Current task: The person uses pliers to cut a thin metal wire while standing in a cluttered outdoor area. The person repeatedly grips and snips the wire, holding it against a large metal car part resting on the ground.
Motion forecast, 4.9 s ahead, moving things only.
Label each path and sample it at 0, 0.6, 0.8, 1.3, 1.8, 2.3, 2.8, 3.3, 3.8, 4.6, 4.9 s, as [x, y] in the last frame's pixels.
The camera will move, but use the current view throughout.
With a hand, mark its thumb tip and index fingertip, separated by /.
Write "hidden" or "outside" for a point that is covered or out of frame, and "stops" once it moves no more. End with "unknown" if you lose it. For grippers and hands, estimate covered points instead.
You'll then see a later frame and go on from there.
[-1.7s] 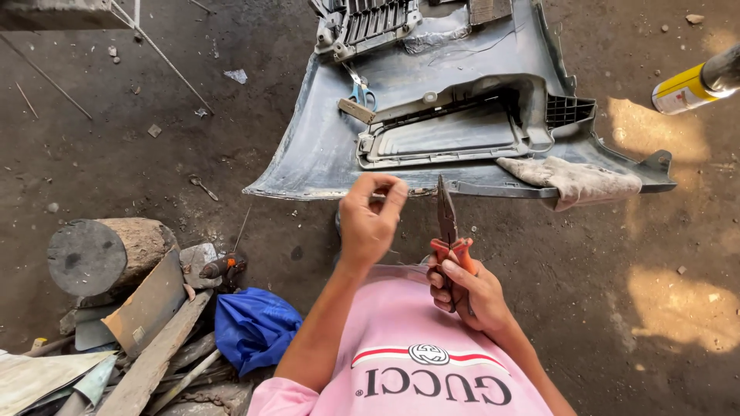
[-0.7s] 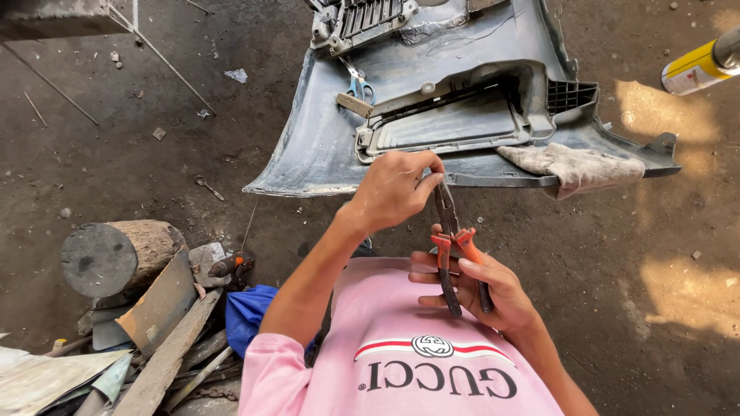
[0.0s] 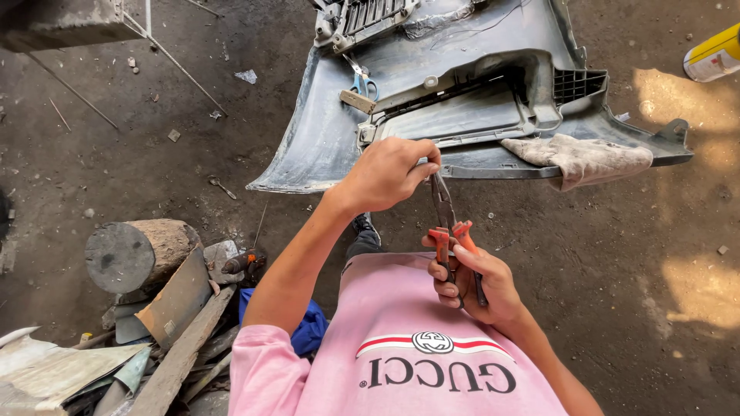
thin metal wire: hidden [365, 212] [385, 192] [377, 197] [369, 202] [361, 207] [364, 194] [359, 220] [379, 208] [409, 189] [408, 186]
left hand: [434, 168]/[433, 163] [439, 165]/[435, 160] [439, 165]/[434, 162] [440, 165]/[436, 162] [435, 173]/[435, 167] [418, 185]/[424, 178] [429, 198]/[431, 176] [440, 204]/[447, 175] [438, 185]/[435, 173] [432, 165]/[422, 175] [431, 167]/[430, 168]
right hand: [462, 244]/[429, 240] [457, 253]/[426, 230] [460, 261]/[431, 223] [462, 271]/[427, 247] [455, 260]/[437, 262] stops

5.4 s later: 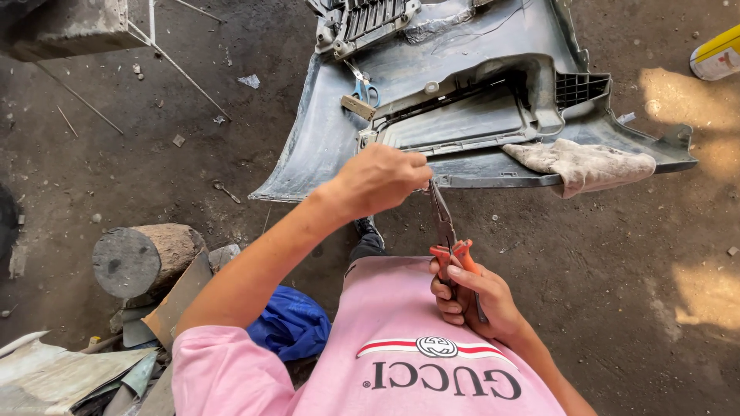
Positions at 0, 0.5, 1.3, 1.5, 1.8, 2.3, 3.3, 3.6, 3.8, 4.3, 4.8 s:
orange-handled long-nose pliers: [449, 244] [451, 243] [461, 239] [481, 240] [536, 223] [538, 122] [520, 104] [511, 106] [507, 108] [500, 119] [547, 139]
left hand: [418, 184]/[414, 183] [431, 191]/[424, 192] [433, 184]/[433, 169] [431, 177]/[431, 160] [433, 162]/[433, 158] [460, 160]/[455, 167] [460, 162]/[461, 165] [462, 166]/[460, 172] [463, 168]/[462, 175] [458, 168]/[460, 172] [450, 165]/[456, 170]
right hand: [456, 268]/[436, 269] [454, 267]/[437, 270] [481, 294]/[444, 244] [496, 290]/[468, 255] [524, 252]/[516, 240] [570, 124]/[529, 89] [531, 87]/[500, 78] [510, 92]/[482, 88] [520, 87]/[474, 92] [518, 107]/[465, 105] [557, 155]/[527, 148]

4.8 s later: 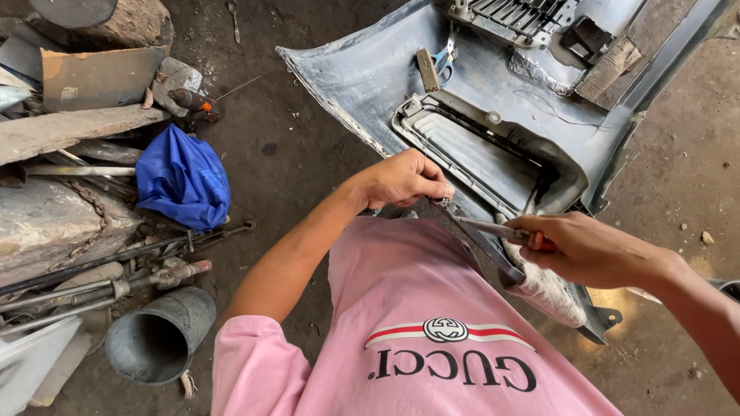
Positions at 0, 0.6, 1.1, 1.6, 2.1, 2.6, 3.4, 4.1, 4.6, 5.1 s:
orange-handled long-nose pliers: [520, 237] [512, 218] [508, 187] [530, 209] [531, 203] [525, 198] [521, 182] [514, 158] [532, 173] [539, 183]
left hand: [447, 191]/[446, 198] [447, 184]/[440, 194] [437, 181]/[430, 191] [449, 168]/[449, 178] [454, 175]/[450, 184] [455, 179]/[450, 187] [445, 192]/[440, 183] [445, 187]/[442, 178] [450, 187]/[449, 177] [453, 195]/[451, 186]
right hand: [517, 253]/[501, 229] [517, 227]/[504, 216] [530, 203]/[495, 165] [531, 233]/[546, 236] [535, 221]/[534, 220] [528, 213]/[549, 212] [519, 200]/[519, 193] [524, 176]/[534, 168] [544, 188]/[527, 184] [552, 194]/[529, 179]

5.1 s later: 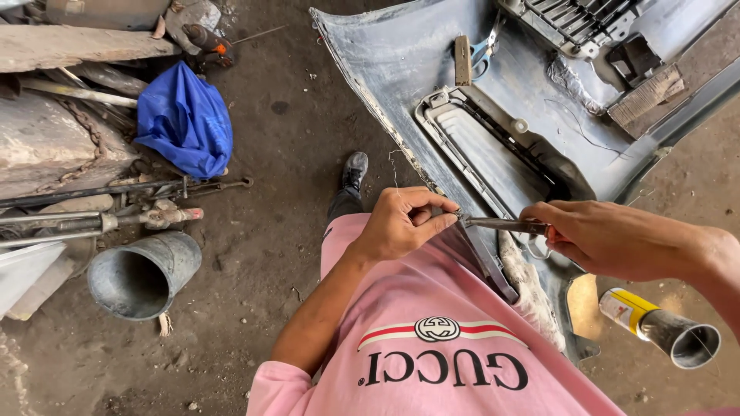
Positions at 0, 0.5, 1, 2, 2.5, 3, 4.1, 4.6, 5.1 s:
orange-handled long-nose pliers: [536, 228] [542, 245] [514, 260] [513, 259] [503, 262] [494, 261] [497, 252] [497, 251] [491, 248]
left hand: [453, 220]/[454, 210] [443, 215]/[447, 204] [439, 215]/[442, 204] [433, 217]/[437, 207] [429, 215]/[433, 207] [426, 210]/[428, 203] [429, 196]/[439, 197] [429, 211]/[423, 211] [452, 208]/[446, 209]
right hand: [546, 243]/[527, 219] [549, 273]/[549, 260] [503, 283]/[512, 269] [500, 276]/[511, 259] [492, 285]/[487, 263] [483, 278]/[488, 274] [491, 268]/[487, 229] [495, 268]/[489, 232] [503, 274]/[493, 229]

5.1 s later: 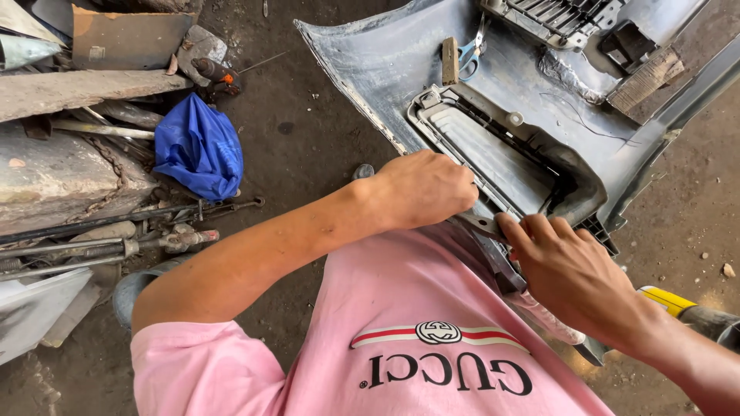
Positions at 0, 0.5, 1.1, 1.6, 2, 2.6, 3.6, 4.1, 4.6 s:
orange-handled long-nose pliers: [499, 231] [499, 248] [489, 247] [483, 249] [482, 251] [481, 249] [481, 250] [483, 243] [490, 242]
thin metal wire: hidden hidden [375, 204] hidden hidden hidden hidden hidden [360, 182]
left hand: [453, 193]/[447, 196] [441, 182]/[444, 183] [432, 169]/[439, 167] [436, 168]/[446, 175] [451, 173]/[449, 176] [437, 189]/[432, 185] [427, 192]/[422, 185] [422, 192]/[420, 187] [415, 193]/[414, 188]
right hand: [515, 256]/[500, 211] [494, 267]/[484, 266] [485, 265]/[479, 268] [489, 265]/[467, 261] [481, 273]/[465, 266] [482, 266]/[460, 249] [482, 262]/[465, 251] [483, 260]/[472, 242] [492, 254]/[484, 245]

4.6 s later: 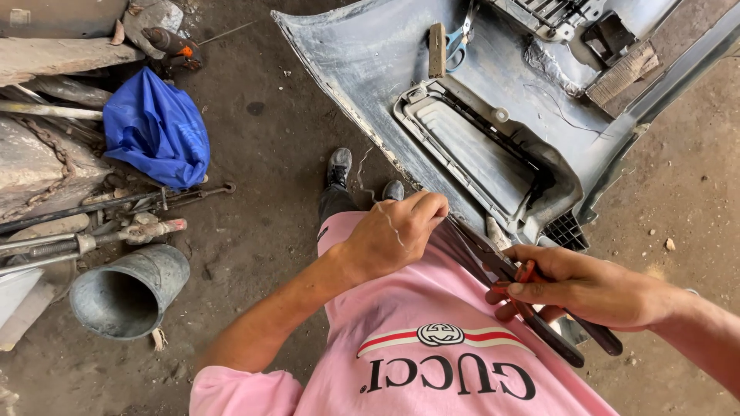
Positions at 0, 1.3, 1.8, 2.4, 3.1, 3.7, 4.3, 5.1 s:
orange-handled long-nose pliers: [509, 270] [511, 263] [509, 265] [511, 267] [515, 269] [509, 270] [494, 292] [528, 272]
thin metal wire: [375, 202] [365, 198] [382, 185] [374, 178] [362, 204] [353, 216] [348, 231] [391, 262]
left hand: [434, 217]/[435, 213] [435, 211]/[436, 201] [438, 211]/[435, 201] [436, 212]/[429, 210] [430, 215]/[430, 205] [429, 216]/[428, 205] [436, 227]/[434, 221] [452, 221]/[439, 231]
right hand: [514, 286]/[499, 270] [509, 287]/[508, 264] [503, 293]/[496, 283] [516, 296]/[499, 281] [523, 291]/[507, 276] [523, 285]/[493, 286] [499, 306]/[476, 299] [523, 289]/[511, 279]

